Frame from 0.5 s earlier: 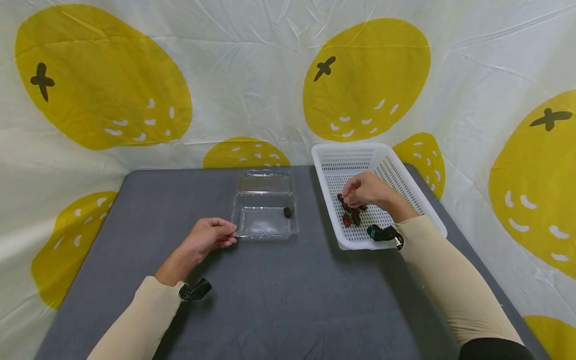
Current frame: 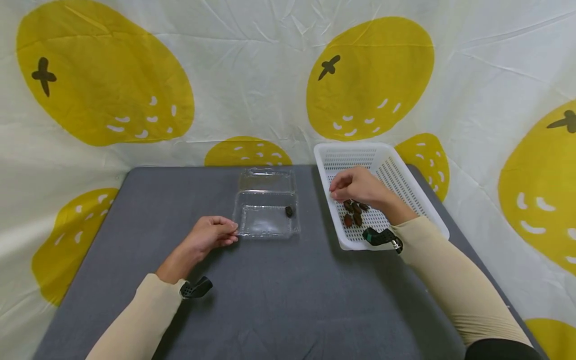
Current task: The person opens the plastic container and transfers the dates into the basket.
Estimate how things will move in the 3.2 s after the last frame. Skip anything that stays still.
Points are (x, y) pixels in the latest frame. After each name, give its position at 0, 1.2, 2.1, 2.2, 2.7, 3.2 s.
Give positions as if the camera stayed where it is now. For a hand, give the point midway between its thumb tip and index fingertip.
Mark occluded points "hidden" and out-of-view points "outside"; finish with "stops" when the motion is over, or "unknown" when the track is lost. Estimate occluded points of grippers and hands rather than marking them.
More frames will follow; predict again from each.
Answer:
right hand: (337, 195) (290, 208) (289, 214) (289, 215) (291, 220) (285, 215)

